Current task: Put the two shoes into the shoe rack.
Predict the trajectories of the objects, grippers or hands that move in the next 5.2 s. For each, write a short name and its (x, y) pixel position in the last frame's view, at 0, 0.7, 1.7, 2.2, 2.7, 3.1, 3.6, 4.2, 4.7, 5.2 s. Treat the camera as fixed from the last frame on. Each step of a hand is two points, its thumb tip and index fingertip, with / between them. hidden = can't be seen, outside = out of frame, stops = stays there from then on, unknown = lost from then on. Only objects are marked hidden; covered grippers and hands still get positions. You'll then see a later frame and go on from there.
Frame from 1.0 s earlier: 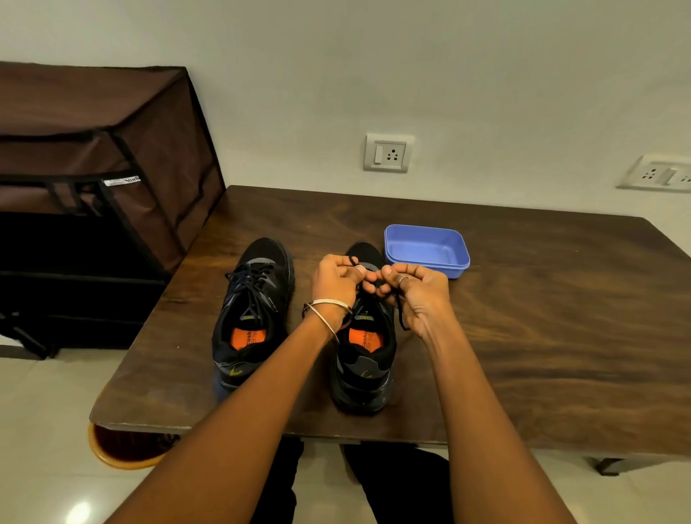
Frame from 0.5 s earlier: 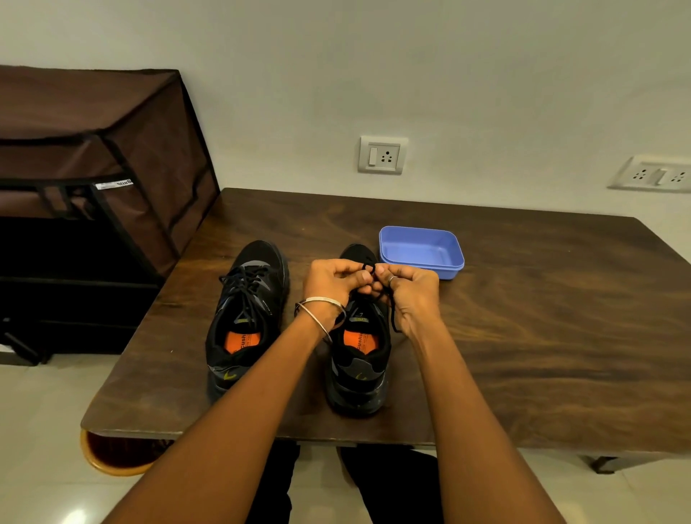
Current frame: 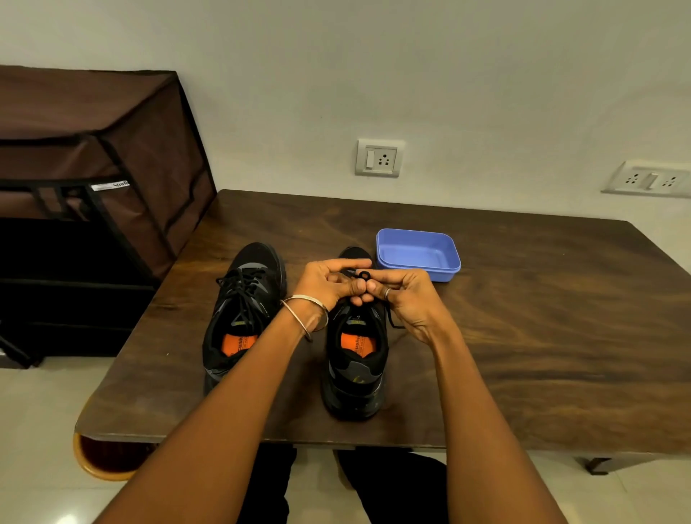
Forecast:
left hand: (362, 288)/(362, 265) (364, 280)/(362, 275) (364, 281)/(370, 269) (358, 291)/(355, 303) (355, 280)/(355, 292) (339, 306)/(359, 287) (355, 289)/(363, 273) (316, 291)/(335, 285) (346, 306)/(345, 298) (337, 286)/(340, 283)
right hand: (369, 285)/(361, 269) (370, 275)/(369, 269) (370, 280)/(362, 281) (378, 277)/(378, 271) (357, 296)/(366, 294) (374, 286)/(373, 292) (378, 288)/(373, 295) (408, 310)/(397, 319) (392, 320)/(395, 326) (381, 306)/(388, 312)

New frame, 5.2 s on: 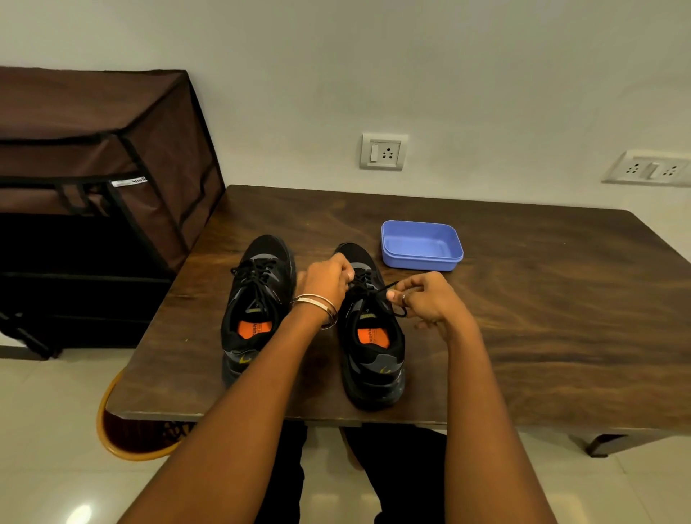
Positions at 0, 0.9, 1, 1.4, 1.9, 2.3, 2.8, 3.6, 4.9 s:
black sneaker with orange insole: (258, 306) (260, 308) (260, 305) (271, 297) (270, 289) (266, 273) (219, 244) outside (112, 276)
black sneaker with orange insole: (369, 325) (360, 324) (358, 321) (337, 298) (333, 289) (334, 274) (300, 244) outside (126, 268)
left hand: (346, 275)/(348, 272) (274, 343)/(268, 331) (272, 340)/(269, 325) (285, 336)/(281, 316) (287, 351)/(279, 338) (255, 339)/(260, 322) (203, 279)/(225, 261) outside (87, 274)/(103, 251)
right hand: (388, 293)/(395, 298) (347, 366)/(357, 351) (343, 362)/(353, 347) (316, 336)/(325, 325) (320, 351)/(333, 330) (333, 331)/(333, 307) (290, 295)/(298, 272) outside (129, 270)/(139, 261)

